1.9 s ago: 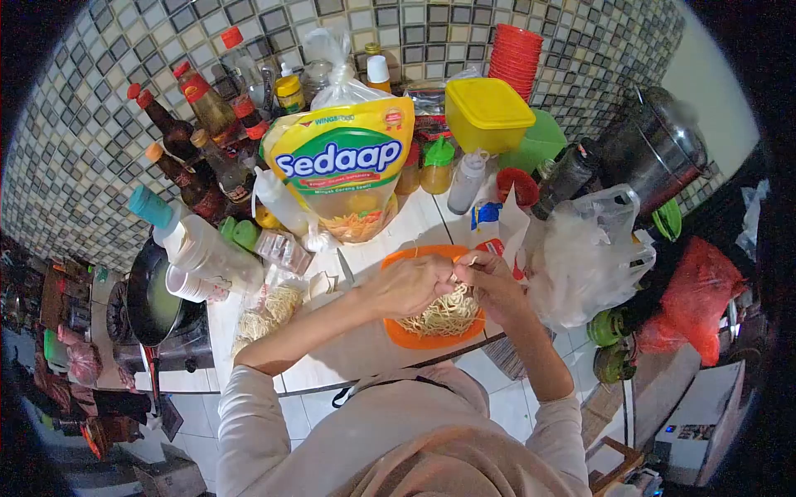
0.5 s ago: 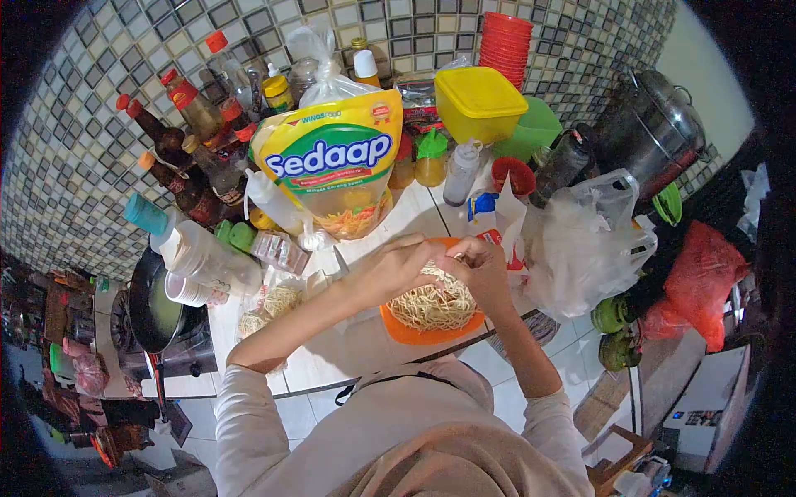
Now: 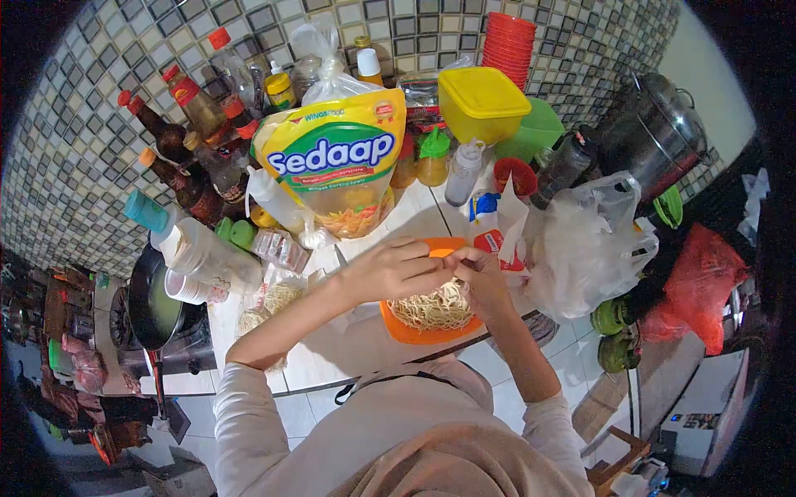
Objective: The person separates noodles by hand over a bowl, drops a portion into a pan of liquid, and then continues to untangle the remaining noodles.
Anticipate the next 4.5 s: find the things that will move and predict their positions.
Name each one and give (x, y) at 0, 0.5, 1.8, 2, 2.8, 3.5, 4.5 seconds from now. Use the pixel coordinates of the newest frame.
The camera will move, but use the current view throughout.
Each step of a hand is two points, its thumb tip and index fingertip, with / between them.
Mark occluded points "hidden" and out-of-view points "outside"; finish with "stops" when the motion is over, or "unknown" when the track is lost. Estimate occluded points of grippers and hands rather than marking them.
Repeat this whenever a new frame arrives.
small knotted bundle of noodles: (453, 278) (418, 260) (417, 254) (415, 250) (429, 249) (362, 269) (140, 306)
left hand: (426, 280)/(441, 273) (421, 275)/(423, 249) (411, 256)/(424, 260) (406, 252)/(421, 256) (424, 252)/(443, 262) (354, 279)/(353, 261) (141, 312)/(140, 307)
right hand: (450, 259)/(447, 260) (441, 261)/(430, 257) (432, 274)/(432, 261) (428, 276)/(424, 261) (439, 283)/(434, 264) (455, 292)/(457, 269) (256, 307)/(264, 284)

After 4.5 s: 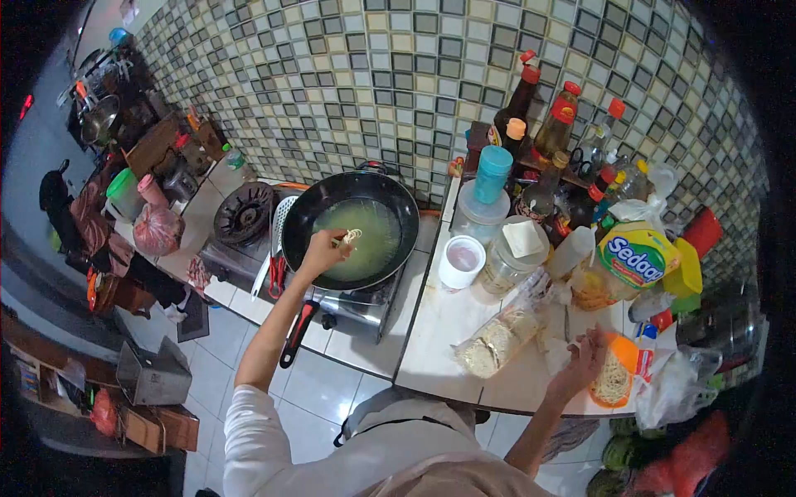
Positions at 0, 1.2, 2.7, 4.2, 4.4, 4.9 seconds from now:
long pale noodle strands: hidden hidden hidden (629, 333) (647, 347) (656, 346)
left hand: (351, 245)/(347, 236) (341, 214)/(348, 211) (556, 366)/(555, 367) (628, 340)/(627, 338) (626, 368)/(626, 361) (647, 349)/(643, 358)
right hand: (585, 340)/(596, 326) (594, 334)/(598, 324) (644, 364)/(649, 356) (658, 358)/(654, 359) (670, 355)/(665, 354) (670, 356)/(668, 351)

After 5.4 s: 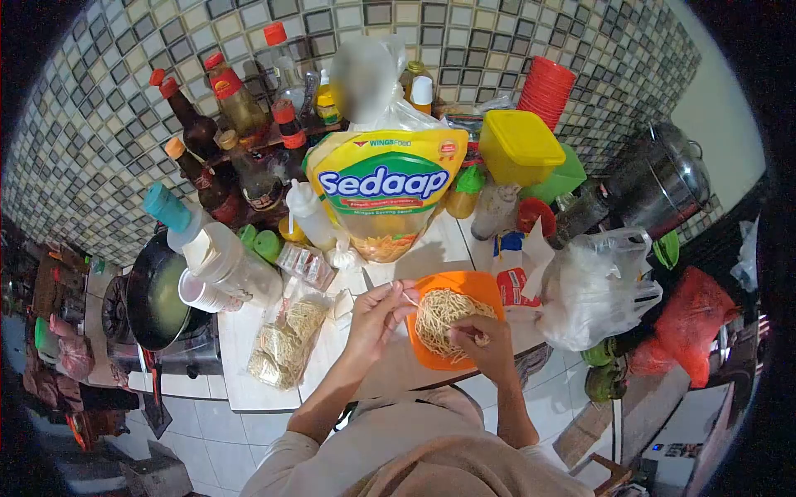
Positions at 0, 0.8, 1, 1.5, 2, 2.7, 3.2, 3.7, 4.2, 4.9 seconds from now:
long pale noodle strands: (412, 299) (453, 308) (450, 302) (412, 309) (401, 333) (452, 296) (433, 305) (423, 301) (413, 304) (458, 319)
left hand: (396, 285)/(410, 284) (449, 318)/(455, 306) (433, 318)/(437, 314) (397, 309)/(396, 304) (401, 335)/(401, 330) (420, 322)/(423, 312) (423, 302)/(435, 293) (412, 292)/(424, 286) (404, 290)/(416, 288) (453, 320)/(462, 312)
right hand: (453, 333)/(456, 326) (466, 306)/(468, 299) (485, 298)/(486, 292) (478, 317)/(480, 314) (455, 302)/(460, 300) (487, 282)/(489, 283) (458, 323)/(463, 316) (461, 342)/(465, 336) (462, 350)/(465, 344) (457, 326)/(457, 311)

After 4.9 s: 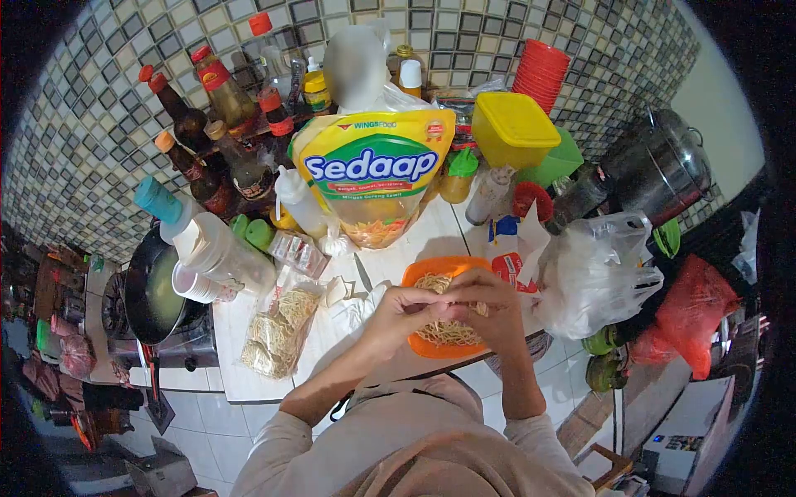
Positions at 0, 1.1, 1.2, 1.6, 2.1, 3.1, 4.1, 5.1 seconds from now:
long pale noodle strands: (448, 304) (586, 284) (599, 287) (642, 290) (641, 279) (656, 278) (635, 194) (556, 271)
left hand: (443, 305)/(453, 297) (450, 303)/(454, 298) (452, 303)/(456, 297) (455, 315)/(455, 306) (446, 306)/(452, 300) (440, 315)/(440, 305) (501, 315)/(513, 307) (430, 292)/(433, 294)
right hand: (446, 311)/(446, 295) (730, 271)/(730, 254) (745, 275)/(745, 257) unknown

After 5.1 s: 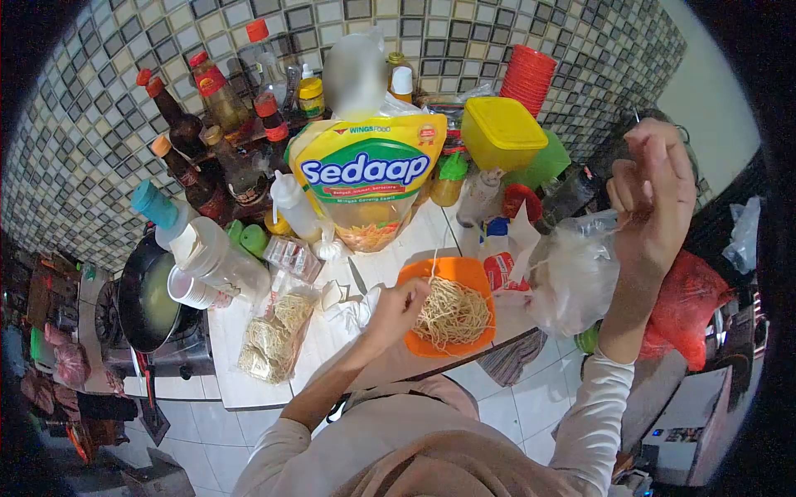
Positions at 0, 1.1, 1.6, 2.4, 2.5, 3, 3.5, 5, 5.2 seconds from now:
long pale noodle strands: (547, 263) (567, 255) (484, 167) (429, 169) (417, 168) (401, 175) (395, 185) (448, 228) (459, 251)
left hand: (425, 292)/(427, 294) (466, 215)/(474, 238) (470, 69)/(510, 77) (412, 46)/(438, 50) (394, 50)/(416, 52) (366, 60)/(384, 61) (343, 82)/(362, 87) (461, 187)/(463, 199) (455, 202)/(460, 212)
right hand: (655, 143)/(634, 134) (719, 240)/(712, 223) (523, 257)/(513, 243) (428, 265)/(415, 283) (431, 263)/(419, 283) (430, 266)/(421, 288) (435, 270)/(433, 291) (446, 274)/(428, 272) (453, 269)/(427, 266)

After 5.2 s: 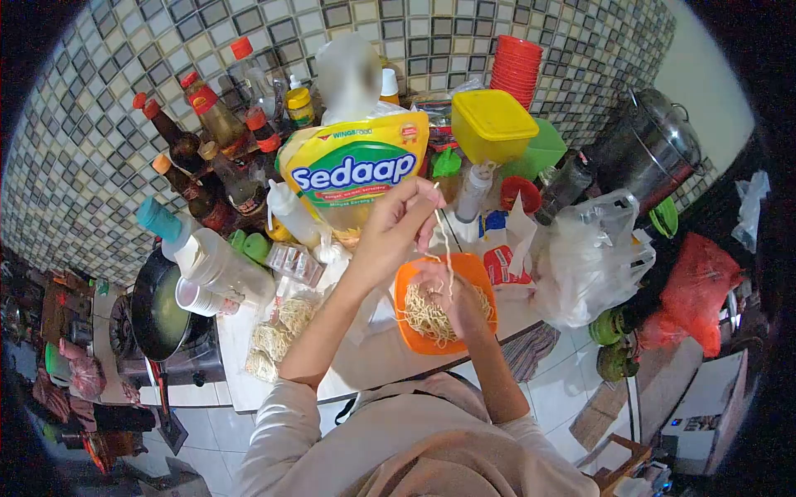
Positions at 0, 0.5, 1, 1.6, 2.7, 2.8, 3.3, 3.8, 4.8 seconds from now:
long pale noodle strands: (446, 246) (419, 230) (405, 236) (408, 250) (442, 272) (449, 271) (444, 279) (447, 282) (415, 283)
left hand: (433, 196)/(440, 206) (377, 200)/(390, 195) (373, 209)/(383, 192) (365, 236)/(366, 215) (420, 277)/(441, 283) (418, 285)/(432, 292) (394, 293)/(399, 300) (398, 296)/(404, 302) (400, 282)/(403, 282)
right hand: (445, 265)/(420, 263) (451, 278)/(454, 299) (447, 276)/(440, 288) (483, 284)/(479, 298) (468, 264)/(471, 259) (481, 261)/(487, 256) (501, 276)/(501, 276) (506, 279)/(498, 271) (418, 295)/(412, 288)

